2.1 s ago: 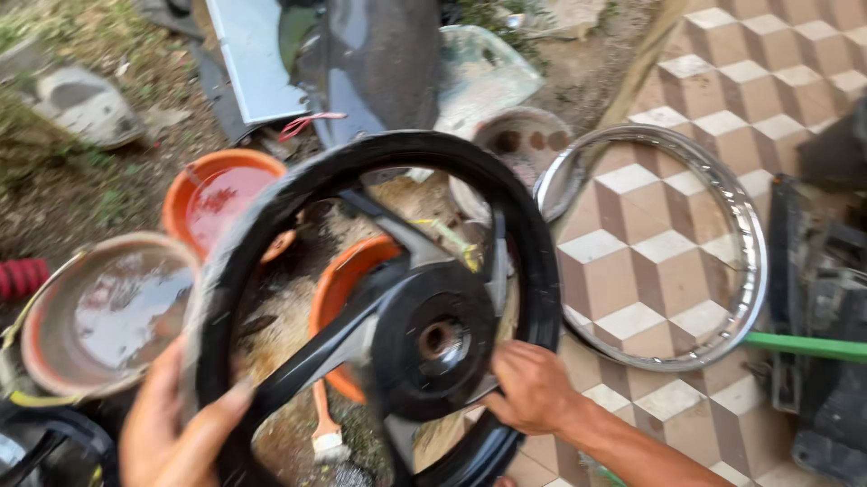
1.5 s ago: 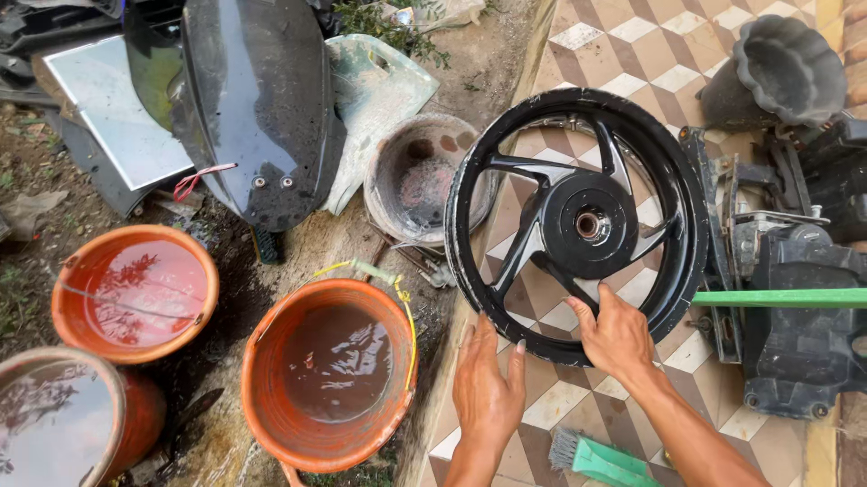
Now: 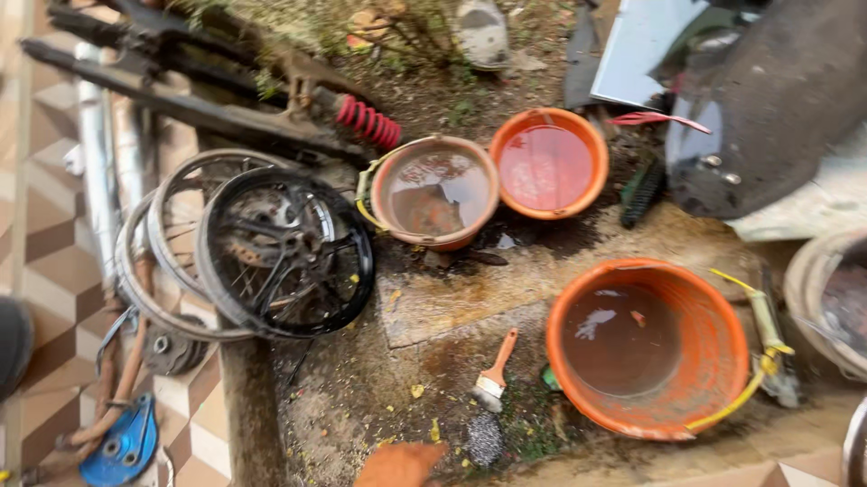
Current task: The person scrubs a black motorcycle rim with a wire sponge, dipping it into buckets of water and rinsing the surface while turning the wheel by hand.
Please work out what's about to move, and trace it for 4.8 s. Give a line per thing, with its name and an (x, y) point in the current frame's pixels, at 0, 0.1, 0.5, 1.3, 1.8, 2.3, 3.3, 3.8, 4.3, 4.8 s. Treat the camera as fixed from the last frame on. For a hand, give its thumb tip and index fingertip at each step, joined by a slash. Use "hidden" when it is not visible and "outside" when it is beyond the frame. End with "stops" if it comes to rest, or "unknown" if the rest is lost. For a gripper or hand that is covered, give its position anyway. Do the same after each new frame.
black motorcycle rim with grey channel: (287, 252) (287, 252) (316, 247) (339, 308) (395, 346) (397, 343) (404, 338) (399, 338) (393, 342) (393, 343)
steel wire sponge: (484, 438) (484, 438) (484, 438) (484, 438) (467, 435) (591, 333) (428, 368) (434, 344) (440, 308) (451, 302)
left hand: (427, 479)/(440, 451) (374, 444)/(371, 410) (286, 295)/(227, 298) (292, 338)/(262, 324) (351, 352)/(322, 334) (367, 326)/(333, 309) (351, 307)/(324, 282) (338, 310)/(317, 288) stops

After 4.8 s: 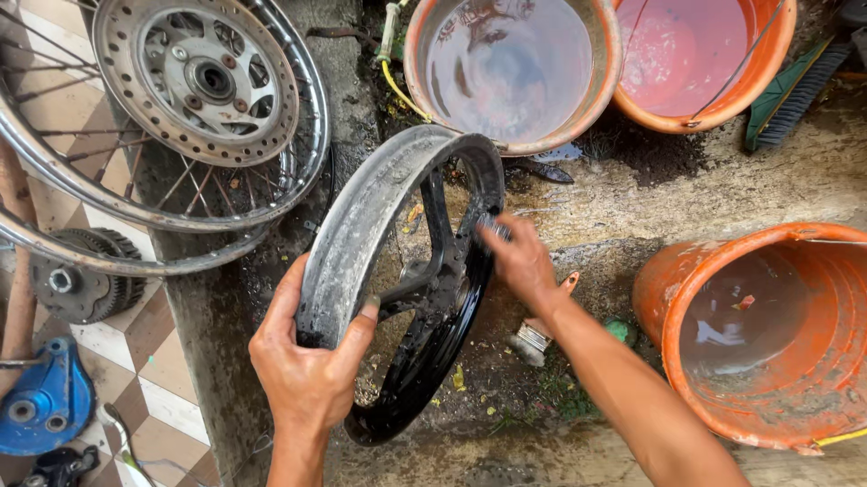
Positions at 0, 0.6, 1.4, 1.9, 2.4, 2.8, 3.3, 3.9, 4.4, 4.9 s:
black motorcycle rim with grey channel: (406, 277) (402, 277) (390, 285) (406, 336) (404, 310) (409, 309) (408, 303) (405, 293) (410, 292) (415, 284)
steel wire sponge: (494, 230) (487, 251) (767, 310) (721, 309) (463, 357) (490, 330) (476, 339) (471, 369) (469, 385) (466, 308)
left hand: (366, 305)/(318, 255) (365, 295)/(315, 245) (387, 419)/(332, 397) (356, 371)/(298, 333) (354, 316)/(302, 285) (371, 319)/(317, 290) (375, 308)/(316, 281) (368, 280)/(311, 255) (375, 274)/(317, 246) (387, 266)/(322, 241)
right hand: (512, 257)/(477, 241) (502, 278)/(481, 256) (739, 318)/(769, 291) (697, 319)/(721, 287) (465, 381)/(452, 343) (477, 345)/(474, 314) (459, 340)/(466, 321) (459, 373)/(454, 348) (452, 367)/(449, 341) (469, 327)/(456, 285)

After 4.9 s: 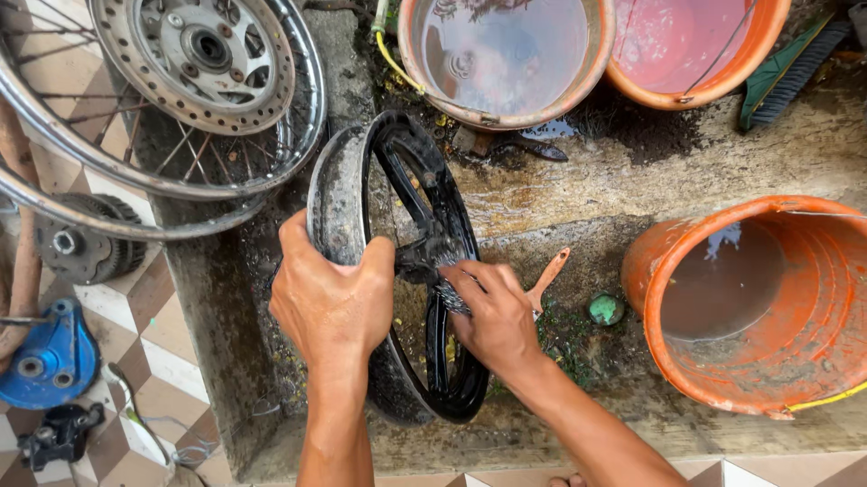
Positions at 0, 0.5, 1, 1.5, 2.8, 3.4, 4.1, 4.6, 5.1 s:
black motorcycle rim with grey channel: (401, 262) (400, 263) (399, 255) (404, 254) (407, 257) (405, 246) (414, 249) (410, 245) (400, 247)
steel wire sponge: (454, 287) (456, 283) (458, 277) (473, 296) (478, 297) (476, 287) (489, 286) (482, 259) (464, 255)
left hand: (373, 244)/(312, 221) (379, 241)/(318, 220) (384, 238)/(324, 218) (396, 233)/(328, 211) (406, 223)/(337, 196) (411, 214)/(343, 189) (422, 213)/(341, 178) (415, 215)/(339, 181) (402, 214)/(339, 187)
right hand: (459, 306)/(445, 265) (475, 300)/(452, 265) (482, 307)/(457, 264) (483, 320)/(464, 273) (509, 306)/(473, 273) (490, 304)/(473, 264) (510, 300)/(478, 265) (495, 278)/(462, 252) (497, 279)/(466, 248)

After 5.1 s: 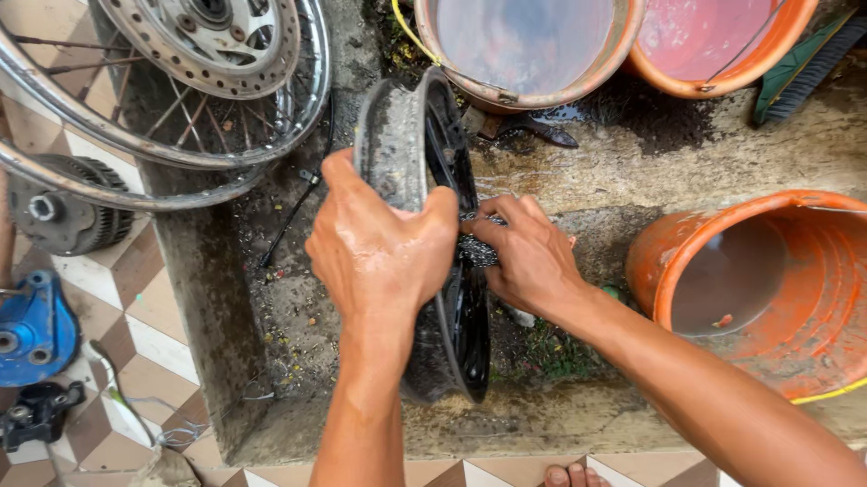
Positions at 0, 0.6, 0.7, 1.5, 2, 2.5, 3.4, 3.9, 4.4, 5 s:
black motorcycle rim with grey channel: (423, 227) (427, 240) (430, 234) (432, 233) (434, 233) (401, 227) (439, 265) (426, 258) stops
steel wire sponge: (477, 241) (502, 291) (474, 274) (487, 269) (479, 275) (741, 270) (487, 276) (448, 252) (456, 268) (483, 284)
left hand: (428, 192)/(360, 160) (391, 217)/(326, 187) (392, 215)/(331, 185) (412, 207)/(346, 175) (418, 203)/(345, 168) (436, 361)/(382, 345) (406, 271)/(354, 252) (392, 258)/(335, 240) (386, 249)/(335, 236) (403, 245)/(353, 229)
right hand: (510, 267)/(480, 233) (493, 315)/(477, 271) (492, 307)/(479, 258) (511, 292)/(474, 263) (499, 301)/(473, 263) (726, 270)/(765, 259) (487, 312)/(487, 266) (461, 286)/(456, 235) (474, 305)/(465, 247) (503, 308)/(473, 254)

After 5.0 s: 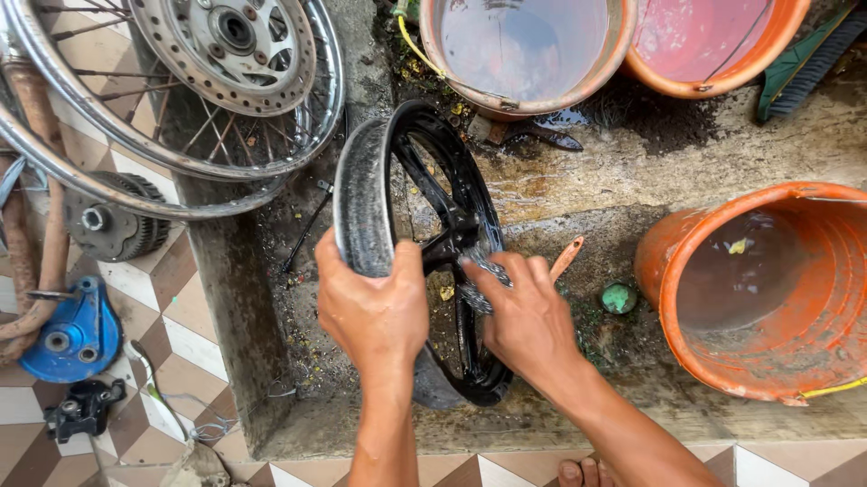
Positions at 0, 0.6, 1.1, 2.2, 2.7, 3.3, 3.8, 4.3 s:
black motorcycle rim with grey channel: (420, 252) (431, 247) (419, 244) (428, 251) (422, 243) (443, 230) (447, 300) (453, 288)
steel wire sponge: (481, 280) (477, 240) (479, 286) (490, 371) (446, 363) (759, 256) (584, 288) hidden
left hand: (397, 242)/(350, 228) (400, 236)/(352, 219) (375, 232)/(330, 223) (382, 233)/(333, 219) (377, 232)/(331, 220) (470, 324)/(399, 306) (435, 307)/(401, 313) (445, 267)/(404, 273)
right hand: (501, 303)/(470, 251) (509, 292)/(486, 243) (512, 304)/(486, 268) (495, 363)/(463, 332) (468, 406)/(443, 351) (735, 258)/(771, 248) (581, 314)/(589, 264) (490, 356)/(469, 335)

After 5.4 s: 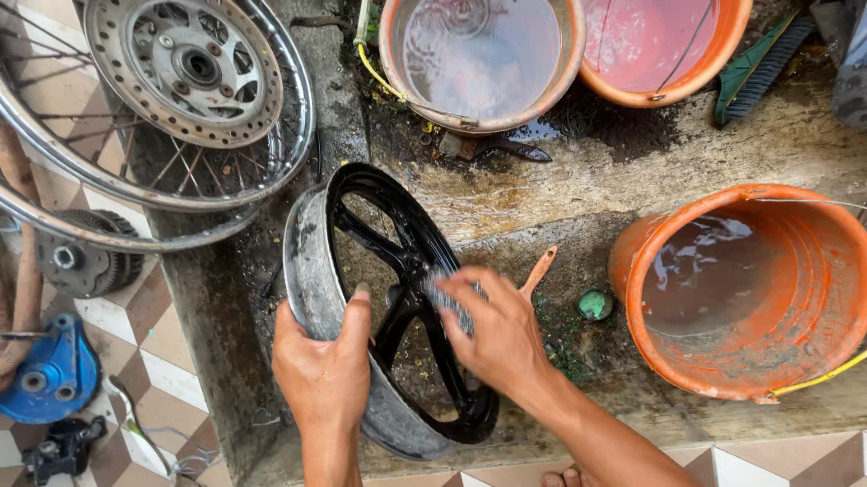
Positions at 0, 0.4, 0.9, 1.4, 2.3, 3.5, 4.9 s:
black motorcycle rim with grey channel: (390, 308) (390, 303) (383, 302) (381, 299) (381, 313) (375, 304) (371, 266)
steel wire sponge: (450, 298) (454, 290) (430, 318) (436, 247) (450, 313) (436, 282) (714, 284)
left hand: (356, 290)/(329, 293) (355, 288)/(331, 290) (361, 292)/(336, 294) (348, 287)/(329, 289) (339, 282)/(324, 281) (358, 273)/(330, 275) (398, 372)/(349, 364)
right hand: (442, 319)/(433, 287) (446, 311)/(438, 281) (440, 328)/(420, 309) (439, 263)/(427, 229) (442, 316)/(431, 297) (450, 285)/(437, 269) (704, 282)/(720, 265)

